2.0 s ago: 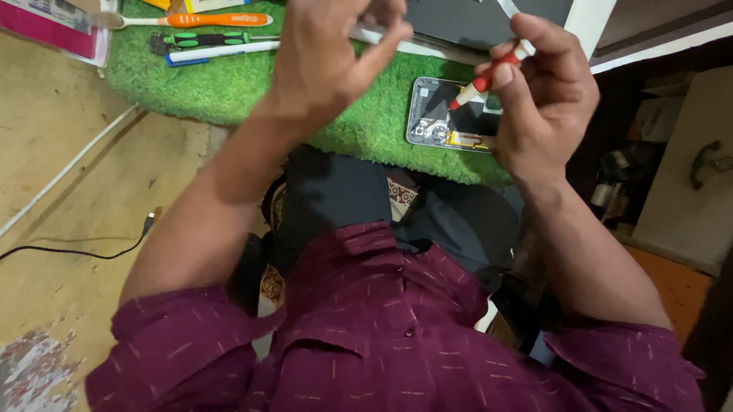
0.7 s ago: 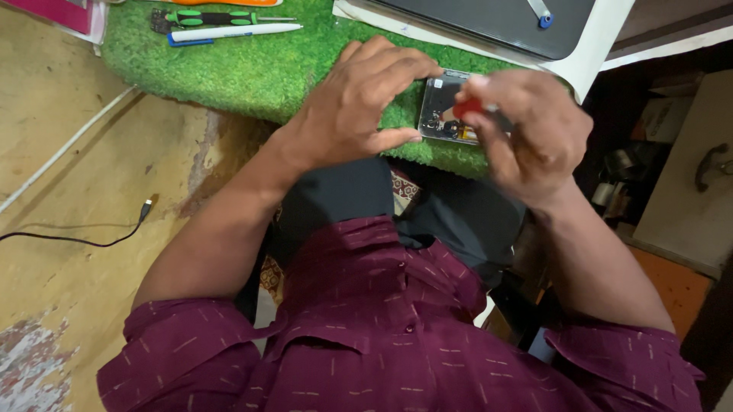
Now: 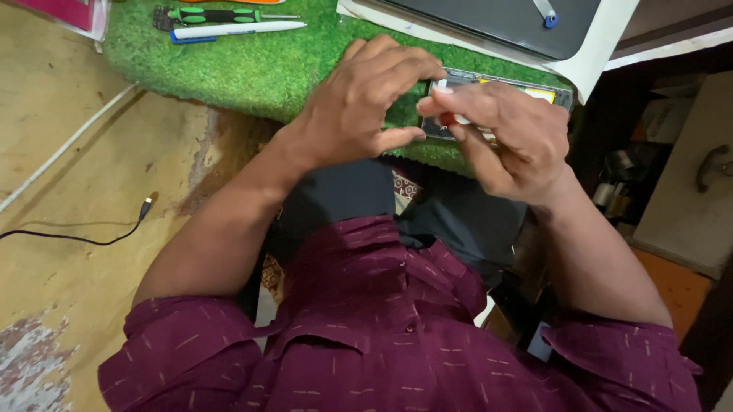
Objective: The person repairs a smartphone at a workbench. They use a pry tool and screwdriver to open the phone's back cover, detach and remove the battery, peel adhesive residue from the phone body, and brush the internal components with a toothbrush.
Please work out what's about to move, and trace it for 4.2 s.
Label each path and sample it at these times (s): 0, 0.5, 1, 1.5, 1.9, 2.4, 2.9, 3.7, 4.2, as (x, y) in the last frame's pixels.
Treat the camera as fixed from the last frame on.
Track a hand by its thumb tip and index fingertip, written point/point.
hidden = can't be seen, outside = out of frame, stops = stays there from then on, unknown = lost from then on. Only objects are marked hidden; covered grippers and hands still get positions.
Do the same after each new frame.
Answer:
red and white screwdriver: (448, 118) (450, 120) (459, 114) (462, 117) (463, 118) (460, 115) (459, 119) (477, 91) (481, 106)
left hand: (420, 140)/(437, 71) (421, 140)/(433, 84) (421, 139)/(429, 112) (422, 138)/(425, 118) (422, 135)/(421, 117) (436, 121)/(430, 107) (435, 114)/(430, 103) (421, 124)/(419, 111) (417, 135)/(420, 106)
right hand: (454, 121)/(444, 93) (448, 136)/(450, 99) (449, 122)/(461, 89) (464, 119)/(456, 91) (460, 135)/(462, 102) (461, 124)/(472, 97) (461, 126)/(476, 100) (493, 69)/(504, 45) (496, 96)/(518, 74)

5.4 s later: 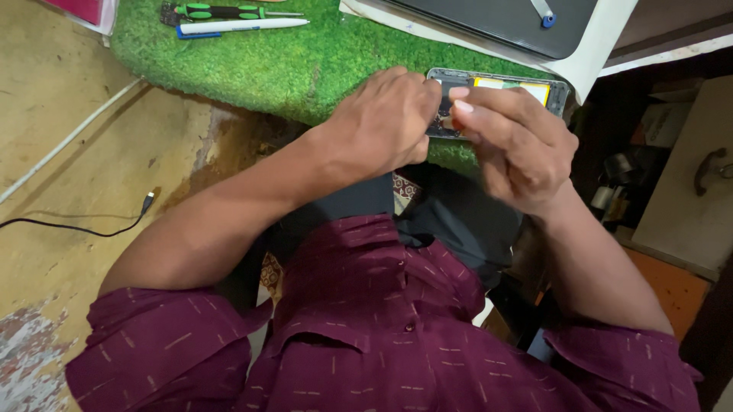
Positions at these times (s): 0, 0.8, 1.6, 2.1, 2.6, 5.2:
red and white screwdriver: (456, 117) hidden (491, 86) (487, 89) (482, 86) (513, 72)
left hand: (416, 137)/(423, 97) (428, 119)/(424, 105) (416, 105)/(417, 103) (416, 102)/(419, 98) (418, 107)/(415, 96) (459, 52)/(466, 23)
right hand: (468, 114)/(462, 105) (454, 133)/(459, 118) (516, 68)/(544, 46) (506, 73)/(533, 55) (503, 72)/(520, 59) (526, 62)/(567, 17)

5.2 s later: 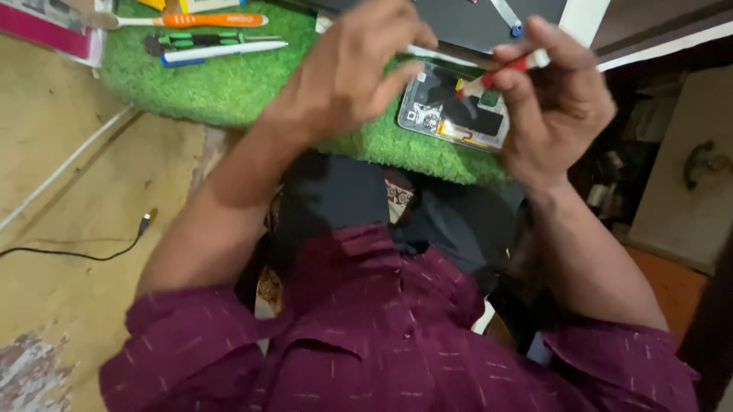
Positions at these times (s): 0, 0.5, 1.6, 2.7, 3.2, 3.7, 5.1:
red and white screwdriver: (490, 79) (465, 84) (447, 96) (449, 102) (448, 108) (456, 101) (520, 65)
left hand: (435, 63)/(439, 36) (410, 143)/(423, 65) (423, 139)/(425, 74) (416, 142)/(408, 110) (412, 125)/(409, 112) (432, 106)/(427, 97) (401, 16)/(396, 14)
right hand: (503, 69)/(537, 24) (480, 71)/(501, 35) (428, 120)/(435, 83) (441, 118)/(447, 87) (441, 125)/(448, 99) (455, 103)/(462, 76) (553, 45)/(574, 15)

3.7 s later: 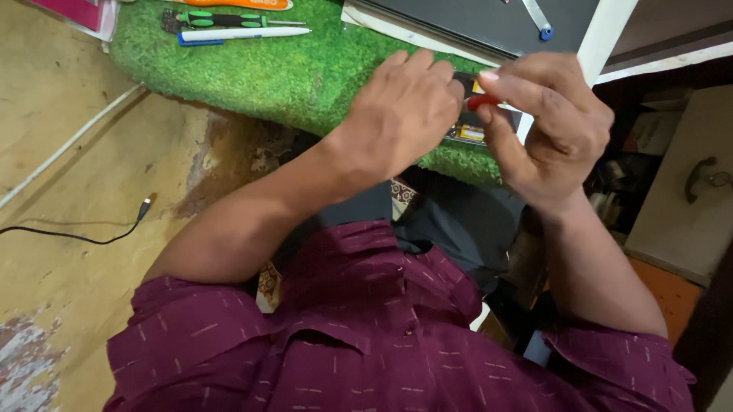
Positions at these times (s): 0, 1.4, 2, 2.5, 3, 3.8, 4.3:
red and white screwdriver: (478, 102) (540, 70) (568, 58) (485, 70) (482, 68) (495, 74) hidden
smartphone: (495, 112) (487, 112) (487, 112) (487, 112) (485, 112) (475, 92) (484, 92)
left hand: (447, 106)/(443, 96) (425, 12)/(420, 10) unknown
right hand: (476, 103)/(487, 76) (575, 52)/(599, 24) (605, 46)/(630, 21) (512, 79)/(521, 75) (508, 86)/(498, 75) (492, 130)/(478, 79) (491, 133)/(503, 75)

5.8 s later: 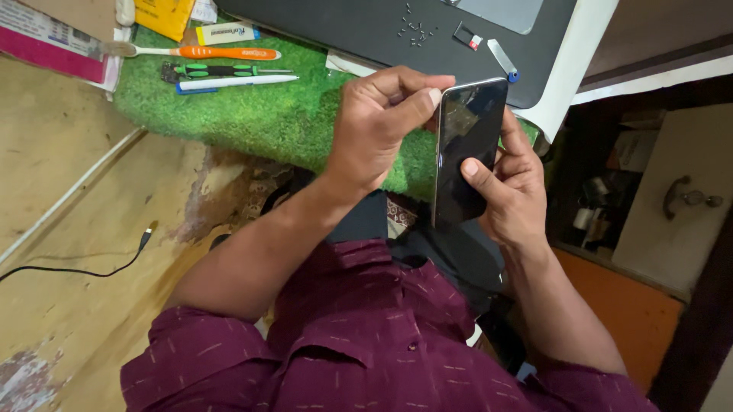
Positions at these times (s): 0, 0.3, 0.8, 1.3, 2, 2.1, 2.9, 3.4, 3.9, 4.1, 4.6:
smartphone: (468, 152) (471, 151) (470, 150) (481, 143) (472, 147) (471, 147) (473, 150) (476, 147) (511, 121) (522, 114) (521, 111)
left hand: (434, 95)/(448, 84) (437, 100)/(449, 79) (437, 97)/(449, 79) (454, 137)/(463, 67) (439, 103)/(449, 79) (440, 106)/(448, 81) (443, 121)/(447, 88) (443, 113)/(448, 87) (463, 177)/(475, 107) (465, 185)/(478, 143) (460, 188)/(478, 134)
right hand: (462, 163)/(486, 98) (463, 161)/(486, 96) (463, 158)/(487, 95) (473, 150)/(494, 91) (465, 155)/(484, 94) (465, 154)/(485, 92) (468, 158)/(484, 93) (469, 157)/(487, 92) (500, 138)/(530, 82) (517, 126)/(547, 82) (525, 124)/(556, 83)

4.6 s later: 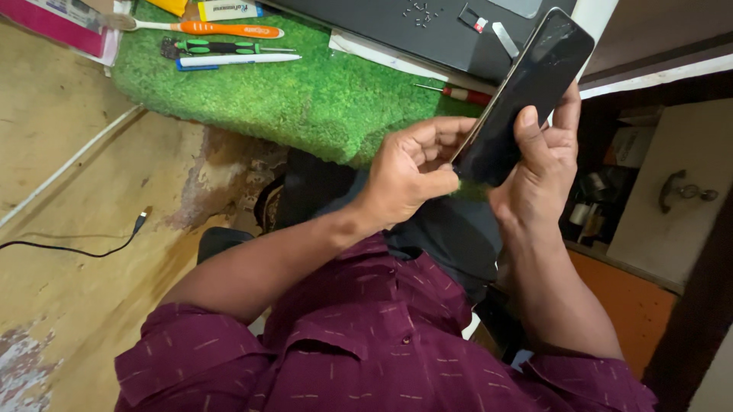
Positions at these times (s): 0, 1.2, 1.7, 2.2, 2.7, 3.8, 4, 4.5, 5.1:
smartphone: (522, 101) (447, 137) (427, 129) (431, 136) (421, 145) (402, 94) (408, 108) (441, 128) (443, 128)
left hand: (459, 177)/(479, 123) (437, 185)/(455, 83) (432, 171)/(427, 75) (428, 174)/(437, 94) (398, 170)/(436, 117) (431, 152)/(366, 40) (426, 169)/(377, 47) (430, 198)/(413, 66) (429, 198)/(415, 66)
right hand: (526, 113)/(558, 73) (516, 125)/(481, 96) (495, 149)/(498, 88) (502, 142)/(493, 123) (489, 161)/(476, 140) (441, 175)/(443, 133) (435, 182)/(451, 105) (466, 137)/(484, 70) (472, 138)/(485, 71)

